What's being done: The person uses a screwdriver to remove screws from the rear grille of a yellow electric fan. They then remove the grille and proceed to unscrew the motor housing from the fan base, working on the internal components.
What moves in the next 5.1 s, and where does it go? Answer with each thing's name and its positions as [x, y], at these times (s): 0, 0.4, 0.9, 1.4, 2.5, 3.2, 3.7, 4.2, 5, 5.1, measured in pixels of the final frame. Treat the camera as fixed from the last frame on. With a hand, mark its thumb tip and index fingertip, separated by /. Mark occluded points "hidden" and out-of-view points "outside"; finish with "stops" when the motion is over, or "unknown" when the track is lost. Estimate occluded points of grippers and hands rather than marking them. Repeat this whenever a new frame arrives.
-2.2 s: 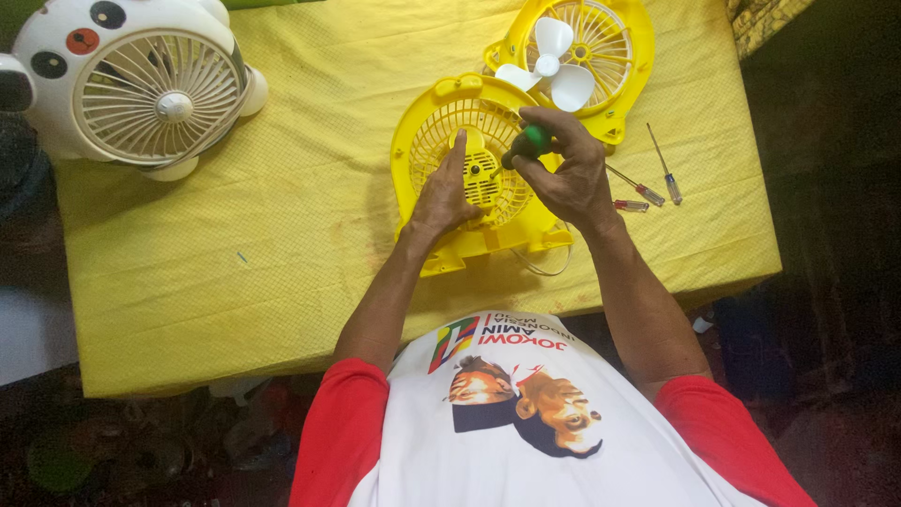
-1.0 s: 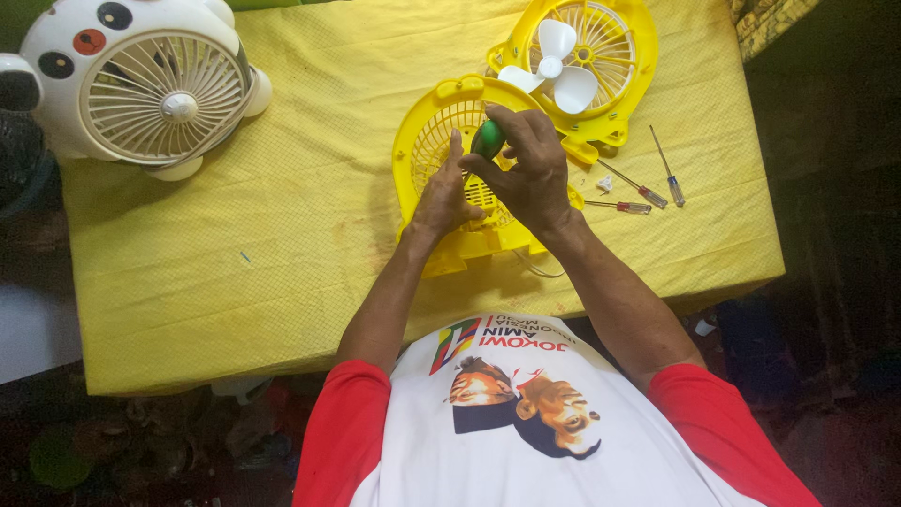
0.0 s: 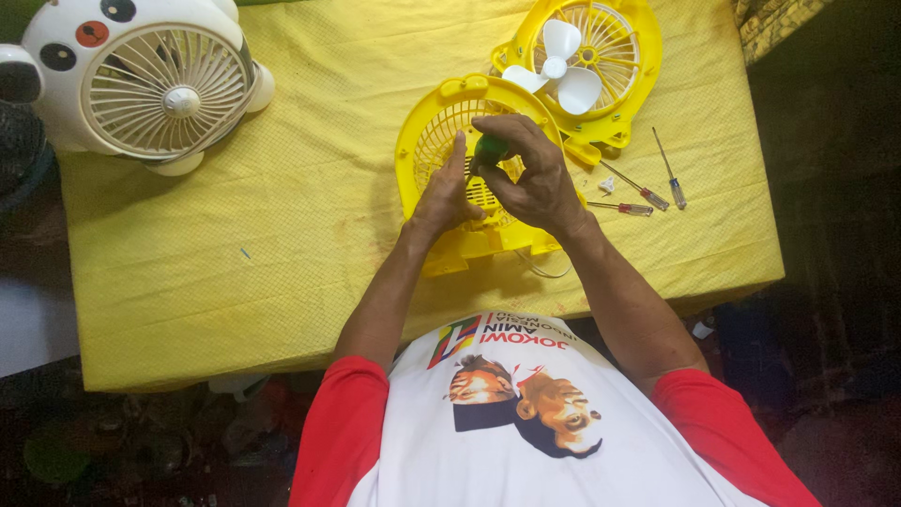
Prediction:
green-handled screwdriver: [487, 151] [488, 155] [492, 151] [496, 148] [496, 148] [615, 116] [706, 133] [736, 182] [667, 205] [664, 208]
small yellow vented motor cover: [479, 180] [478, 180] [480, 181] [480, 178] [481, 175] [485, 163] [518, 162] [602, 208] [585, 219] [587, 219]
left hand: [486, 217]/[457, 129] [485, 212]/[456, 130] [485, 214]/[457, 132] [486, 212]/[456, 130] [489, 209]/[457, 127] [497, 203]/[468, 131] [521, 211]/[503, 140] [593, 260]/[591, 186] [587, 265]/[570, 206] [589, 264]/[573, 206]
right hand: [480, 167]/[477, 121] [485, 167]/[478, 127] [477, 166]/[484, 121] [494, 159]/[496, 112] [495, 163]/[500, 116] [604, 120]/[639, 79] [695, 116]/[731, 90] [704, 134]/[720, 111] [622, 163]/[640, 146] [616, 167]/[636, 151]

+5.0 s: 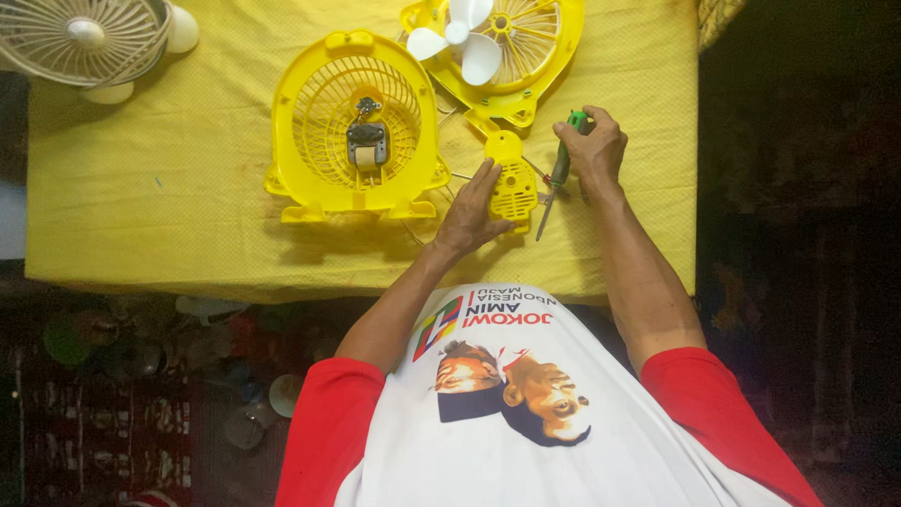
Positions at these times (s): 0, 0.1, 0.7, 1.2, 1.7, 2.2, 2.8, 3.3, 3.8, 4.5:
green-handled screwdriver: [562, 165] [561, 168] [552, 168] [564, 140] stops
small yellow vented motor cover: [511, 182] [513, 182] [512, 169] [513, 163] [503, 169] stops
left hand: [510, 230]/[496, 167] [512, 228]/[498, 166] [517, 216]/[489, 152] [509, 204]/[491, 163] [505, 183]/[482, 159] [492, 179]/[479, 160] [488, 177]/[482, 163] [492, 175]/[491, 161] [492, 174]/[491, 158] [490, 169]/[481, 154]
right hand: [556, 126]/[584, 112] [553, 131]/[582, 117] [551, 151]/[556, 148] [526, 172]/[528, 159] [534, 168]/[527, 160] [512, 179]/[511, 173] [523, 170]/[524, 163] [533, 162]/[536, 152] [526, 166]/[528, 159] [518, 176]/[522, 163]

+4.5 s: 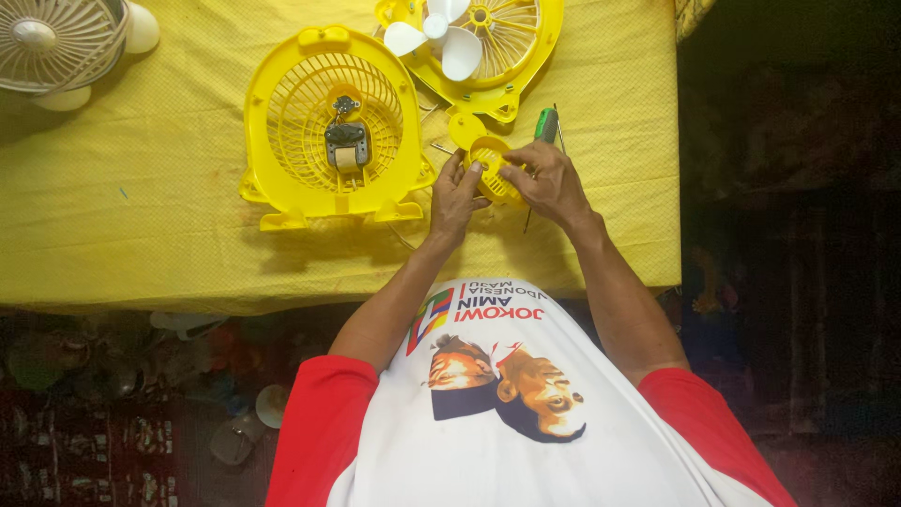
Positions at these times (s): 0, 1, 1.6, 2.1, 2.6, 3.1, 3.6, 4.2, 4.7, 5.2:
small yellow vented motor cover: [487, 161] [520, 131] [538, 71] [543, 24] stops
left hand: [476, 165]/[465, 149] [503, 156]/[492, 126] [516, 81]/[510, 54] [515, 34]/[517, 17] [525, 42]/[520, 17] [363, 105]/[358, 90] [318, 126]/[339, 131] [325, 118]/[349, 121] [328, 113]/[353, 117] [330, 107]/[356, 120]
right hand: [505, 172]/[509, 158] [562, 158]/[555, 139] [559, 86]/[563, 74] [558, 40]/[565, 30] [560, 51]/[567, 39] [495, 100]/[498, 91] [420, 117]/[417, 117] [404, 105]/[411, 128] [401, 100]/[406, 128] [402, 89]/[405, 120]

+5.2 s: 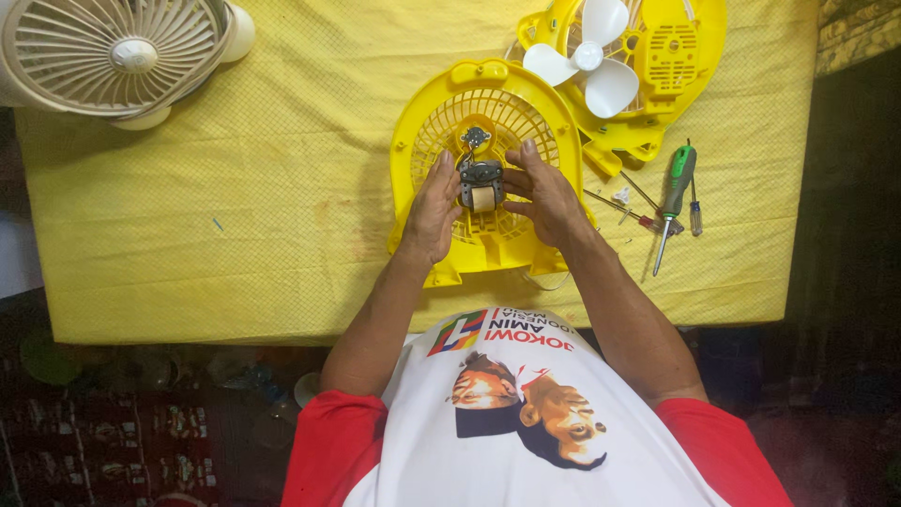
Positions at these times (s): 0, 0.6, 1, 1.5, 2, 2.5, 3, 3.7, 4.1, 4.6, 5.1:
left hand: [442, 154]/[451, 151] [441, 155]/[451, 150] [442, 156]/[446, 150] [451, 153]/[451, 146] [456, 152]/[451, 148] [456, 153]/[452, 150] [451, 157]/[448, 150] [453, 159]/[449, 153] [456, 160]/[451, 153] [455, 167]/[455, 151] [544, 208]/[543, 183]
right hand: [532, 144]/[509, 157] [544, 137]/[512, 154] [550, 136]/[514, 149] [549, 134]/[516, 149] [542, 136]/[516, 145] [542, 132]/[516, 146] [550, 127]/[513, 146] [543, 134]/[512, 148] [530, 148]/[511, 149] [588, 155]/[579, 146] [692, 185]/[688, 172]

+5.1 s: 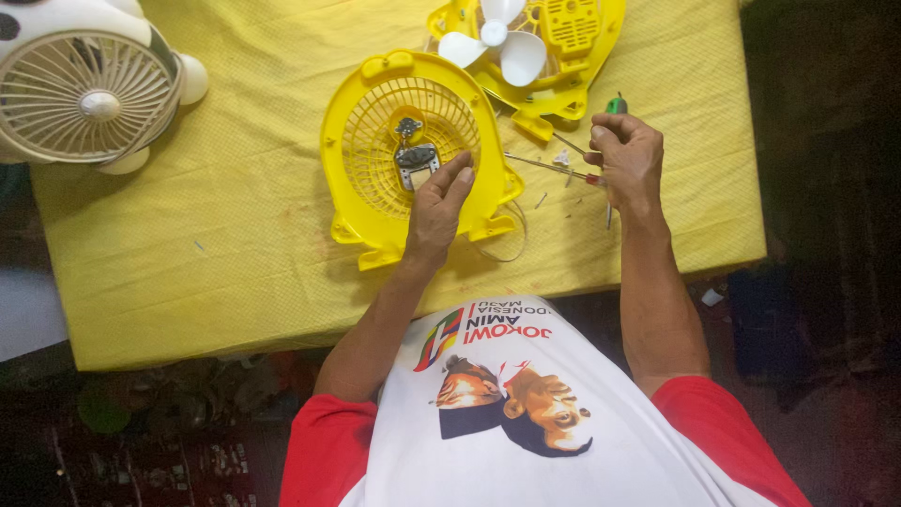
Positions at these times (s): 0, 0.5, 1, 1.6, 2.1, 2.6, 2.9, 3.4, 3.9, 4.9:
green-handled screwdriver: [614, 155] [613, 154] [621, 156] [644, 118] [502, 80] [475, 59] [444, 68] [419, 72] stops
left hand: [465, 174]/[467, 155] [572, 183]/[573, 168] [563, 189]/[562, 173] [560, 190]/[551, 169] [482, 151]/[474, 120] [465, 124]/[469, 103] [434, 105]/[439, 91] [419, 109]/[418, 74] [418, 108]/[416, 74] [419, 109]/[413, 82]
right hand: [598, 130]/[595, 121] [615, 145]/[633, 127] [609, 153]/[639, 124] [652, 123]/[712, 42] [481, 121]/[525, 49] [450, 92]/[478, 9] [415, 91]/[430, 44] [399, 93]/[390, 40] stops

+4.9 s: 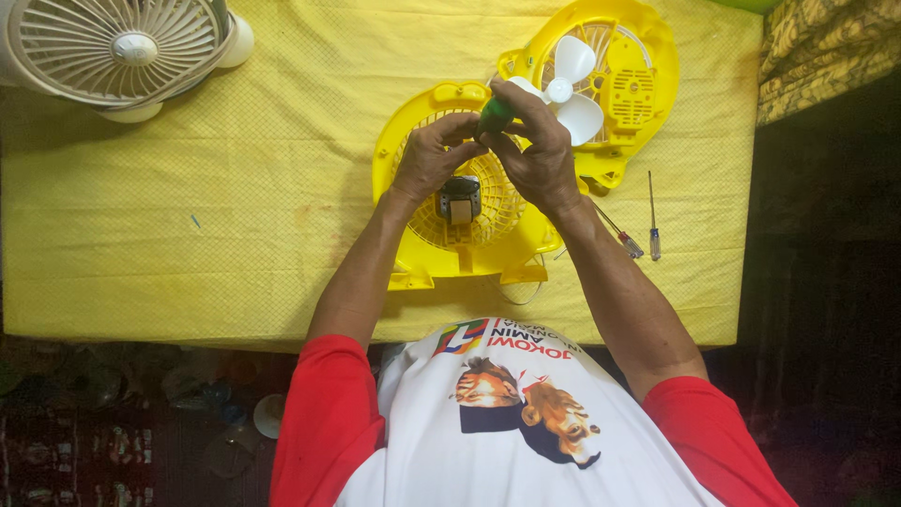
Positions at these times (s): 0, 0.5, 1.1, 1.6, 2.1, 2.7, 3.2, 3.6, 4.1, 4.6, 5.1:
left hand: [481, 147]/[481, 120] [483, 150]/[482, 113] [487, 145]/[487, 119] [489, 149]/[483, 122] [491, 153]/[487, 117] [488, 150]/[488, 121] [494, 150]/[488, 125] [491, 149]/[499, 124] [493, 150]/[494, 125] [472, 133]/[463, 104] [434, 118]/[425, 85]

